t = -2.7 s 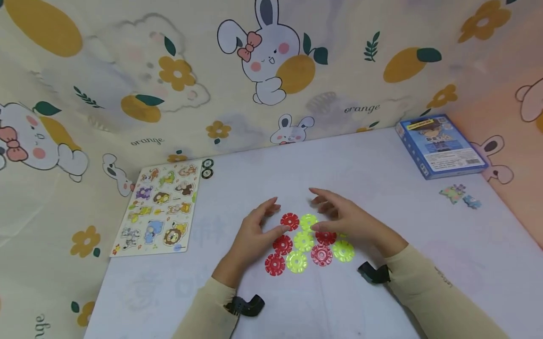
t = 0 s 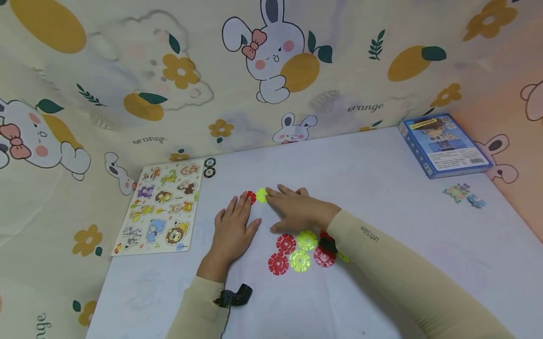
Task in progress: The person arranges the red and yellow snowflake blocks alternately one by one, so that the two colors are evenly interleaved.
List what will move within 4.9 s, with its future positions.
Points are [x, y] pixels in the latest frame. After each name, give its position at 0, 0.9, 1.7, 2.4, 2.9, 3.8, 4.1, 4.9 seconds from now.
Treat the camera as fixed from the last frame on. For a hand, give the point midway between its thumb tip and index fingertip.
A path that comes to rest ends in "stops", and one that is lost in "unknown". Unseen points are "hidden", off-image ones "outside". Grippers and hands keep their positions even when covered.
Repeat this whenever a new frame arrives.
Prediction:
red snowflake block: [326, 235] [326, 235] [330, 235] [319, 219] [290, 199] [277, 193] stops

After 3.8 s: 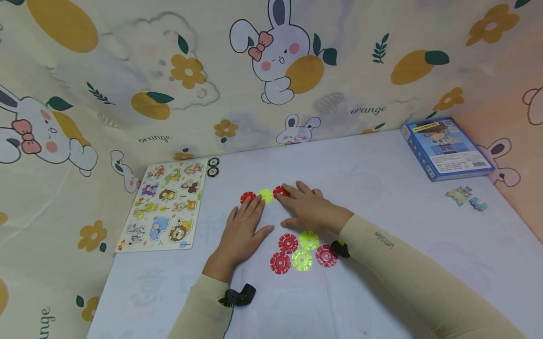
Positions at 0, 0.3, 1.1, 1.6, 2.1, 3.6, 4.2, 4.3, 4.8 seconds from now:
yellow snowflake block: [348, 230] [348, 230] [348, 230] [348, 230] [352, 229] [296, 191] stops
right hand: [285, 211] [284, 212] [309, 197] [362, 209] [356, 227] [303, 209] [303, 209] [302, 207] [327, 212]

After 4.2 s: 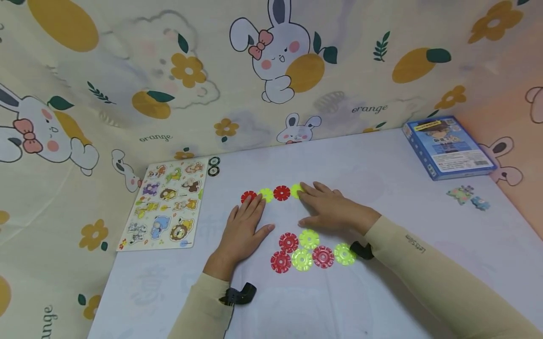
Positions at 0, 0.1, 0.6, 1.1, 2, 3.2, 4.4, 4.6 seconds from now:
red snowflake block: [323, 257] [323, 257] [323, 257] [323, 256] [325, 228] [316, 186] stops
right hand: [303, 208] [303, 206] [328, 211] [330, 260] [333, 222] [319, 200] [325, 194] [338, 196]

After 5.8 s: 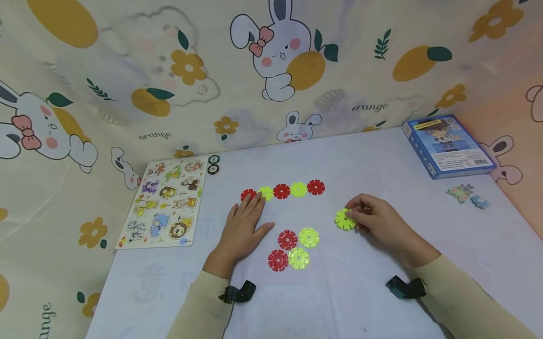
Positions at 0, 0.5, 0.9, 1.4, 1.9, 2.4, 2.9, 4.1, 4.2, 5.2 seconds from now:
yellow snowflake block: [345, 219] [338, 185] [334, 184] stops
red snowflake block: [288, 240] [288, 240] [288, 240] [288, 240] [288, 240] [287, 240] [301, 220] [349, 183] stops
right hand: [351, 212] [351, 183] [339, 196] [336, 198] [319, 203] [292, 240] [305, 214] [355, 191] [354, 191] [316, 215]

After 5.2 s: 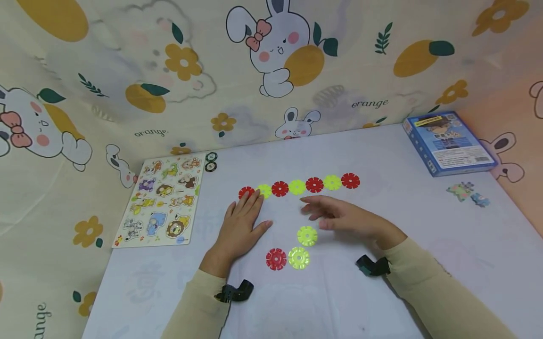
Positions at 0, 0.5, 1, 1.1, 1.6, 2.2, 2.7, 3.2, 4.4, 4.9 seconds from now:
yellow snowflake block: [307, 235] [309, 234] [371, 181] [375, 179] [367, 179] stops
red snowflake block: [276, 259] [276, 259] [276, 259] [276, 259] [276, 259] [276, 259] [276, 259] [276, 259] [367, 179] [391, 176]
right hand: [315, 213] [317, 228] [378, 173] [384, 172] [372, 189] [369, 190] [351, 177] [288, 237] [374, 172] [398, 172]

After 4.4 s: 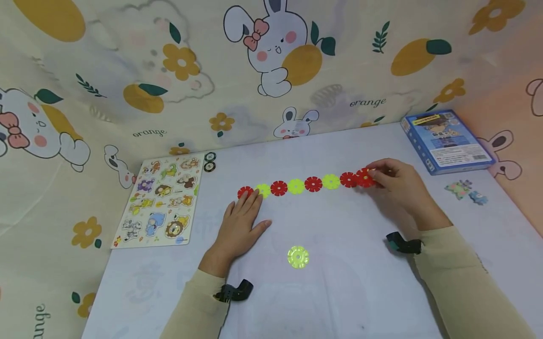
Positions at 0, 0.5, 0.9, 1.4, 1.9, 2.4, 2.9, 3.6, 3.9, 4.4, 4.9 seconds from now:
red snowflake block: [366, 178] [389, 175] stops
yellow snowflake block: [298, 256] [298, 256] [298, 256] [298, 256] [298, 256] [298, 256] [298, 256] [299, 258] [307, 235] [399, 167] hidden
right hand: [372, 171] [397, 171] [387, 186] [390, 186] [387, 188] [385, 181] [346, 176] [306, 254] [316, 228] [406, 163] unknown

